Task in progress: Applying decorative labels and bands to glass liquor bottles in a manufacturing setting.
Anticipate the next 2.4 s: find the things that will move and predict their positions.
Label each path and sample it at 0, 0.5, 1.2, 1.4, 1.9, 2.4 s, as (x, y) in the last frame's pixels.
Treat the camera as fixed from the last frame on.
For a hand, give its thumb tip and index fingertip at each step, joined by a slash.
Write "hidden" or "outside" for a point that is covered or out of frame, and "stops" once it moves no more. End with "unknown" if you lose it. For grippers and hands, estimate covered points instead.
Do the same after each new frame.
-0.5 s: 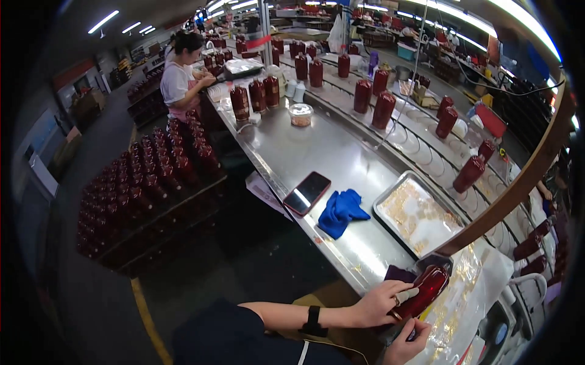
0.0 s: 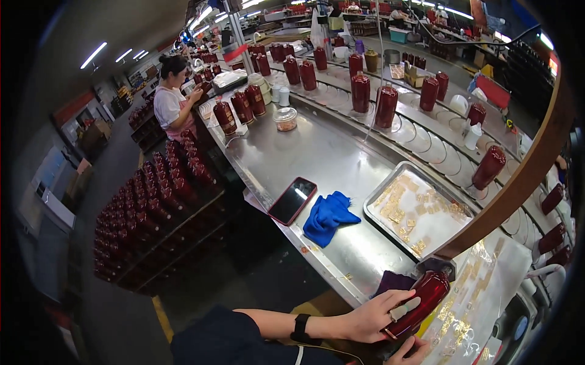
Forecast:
left hand: (397, 331)/(418, 296) (389, 335)/(410, 291) (391, 335)/(410, 305) (382, 334)/(402, 301) (388, 332)/(410, 325) (386, 334)/(407, 313)

